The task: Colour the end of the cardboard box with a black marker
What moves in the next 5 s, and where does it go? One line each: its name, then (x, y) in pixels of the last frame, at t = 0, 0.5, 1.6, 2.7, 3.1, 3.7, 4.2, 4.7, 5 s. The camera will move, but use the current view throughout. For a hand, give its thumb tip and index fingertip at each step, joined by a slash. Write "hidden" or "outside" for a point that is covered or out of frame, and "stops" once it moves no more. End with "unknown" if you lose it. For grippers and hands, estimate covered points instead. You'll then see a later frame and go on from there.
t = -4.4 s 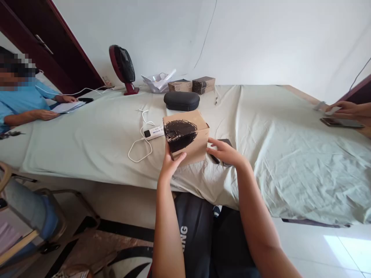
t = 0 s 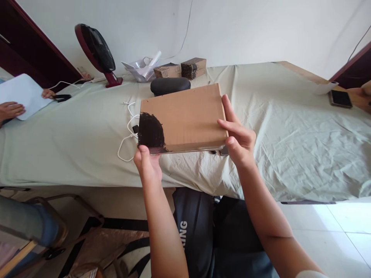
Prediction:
cardboard box with black-coloured corner: (183, 120) (193, 119) (177, 132) (171, 138) (173, 138) (173, 138) (173, 134) (180, 137) (181, 136)
black marker: hidden hidden hidden (203, 138) (209, 132) (220, 120) (207, 154) (211, 157) (220, 144)
left hand: (143, 145)/(149, 132) (164, 141)/(171, 139) (169, 159)/(125, 132) (169, 153)/(137, 134) (172, 146)/(162, 146) (157, 151)/(162, 144) (169, 157)/(136, 132) (182, 154)/(147, 124) (184, 145)/(168, 124)
right hand: (226, 138)/(212, 109) (210, 163)/(224, 107) (195, 165)/(192, 127) (202, 139)/(198, 138) (201, 137)/(197, 136) (213, 121)/(216, 118) (193, 155)/(198, 152) (196, 153)/(193, 149) (207, 137)/(206, 133)

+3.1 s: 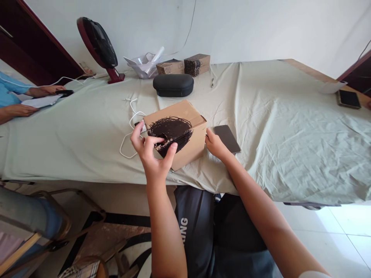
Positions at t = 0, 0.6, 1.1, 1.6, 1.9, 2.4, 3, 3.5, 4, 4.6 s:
cardboard box with black-coloured corner: (176, 135) (177, 135) (177, 132) (184, 135) (185, 133) (187, 122) (187, 122) (185, 120) (185, 119) (174, 116)
black marker: (212, 130) (224, 119) (211, 153) (215, 156) (225, 142) (228, 137) (227, 141) (219, 162) (203, 164) (200, 160)
left hand: (176, 143)/(165, 144) (161, 149)/(165, 141) (172, 155)/(139, 129) (186, 152)/(151, 121) (188, 142)/(172, 121) (189, 140)/(190, 128) (189, 140)/(189, 130) (192, 143)/(190, 129) (184, 144)/(188, 123) (183, 134)/(170, 125)
right hand: (204, 136)/(200, 134) (217, 119)/(220, 116) (198, 153)/(203, 150) (201, 151)/(198, 147) (213, 135)/(212, 131) (217, 124)/(216, 128) (214, 132)/(214, 134) (205, 148)/(202, 149) (190, 150)/(189, 150) (189, 147)/(185, 146)

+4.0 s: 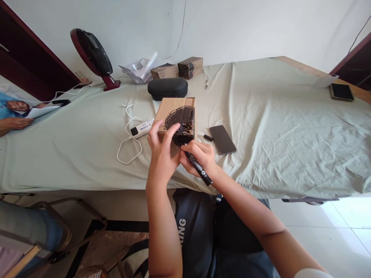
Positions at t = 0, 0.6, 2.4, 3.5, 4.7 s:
cardboard box with black-coloured corner: (176, 122) (166, 120) hidden (182, 131) (183, 131)
black marker: (197, 166) (194, 161) (196, 142) (222, 118) (241, 131)
left hand: (178, 147)/(179, 126) (177, 137)/(162, 129) unknown
right hand: (183, 153)/(181, 153) (181, 149)/(178, 149) (172, 140)/(175, 144) (193, 115)/(196, 124) (218, 116)/(213, 119)

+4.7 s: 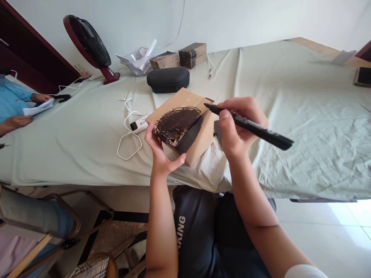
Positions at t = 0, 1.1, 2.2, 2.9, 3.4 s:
cardboard box with black-coloured corner: (182, 126) hidden (163, 123) stops
black marker: (249, 126) (207, 172) (220, 143) (227, 156) (231, 157)
black marker cap: hidden (214, 133) (195, 130) (170, 140) (184, 141)
right hand: (221, 109)/(216, 111) (192, 163)/(184, 160) (207, 138)/(200, 124) (196, 152)/(198, 145) (198, 146)/(199, 141)

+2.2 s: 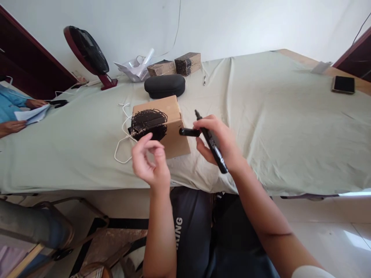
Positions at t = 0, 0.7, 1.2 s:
black marker: (211, 143) (216, 153) (220, 154)
black marker cap: (190, 132) (166, 141) (179, 141)
left hand: (157, 146)/(149, 136) (156, 137)/(162, 136) (172, 138)/(175, 133)
right hand: (200, 139)/(193, 127) (189, 150)/(192, 145) (191, 145)/(193, 141)

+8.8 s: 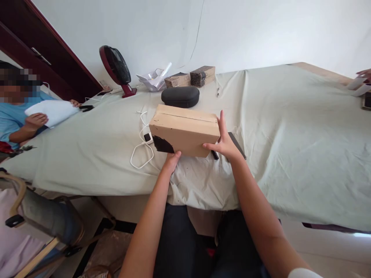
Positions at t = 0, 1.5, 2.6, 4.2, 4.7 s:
cardboard box with black-coloured corner: (185, 131) (183, 134) (183, 134) (172, 156) (173, 140)
left hand: (180, 151)/(180, 142) (144, 154)/(158, 138) (146, 155)/(155, 135) unknown
right hand: (203, 146)/(224, 108) (206, 146)/(215, 112) (202, 141)/(213, 115) (188, 169)/(178, 153) unknown

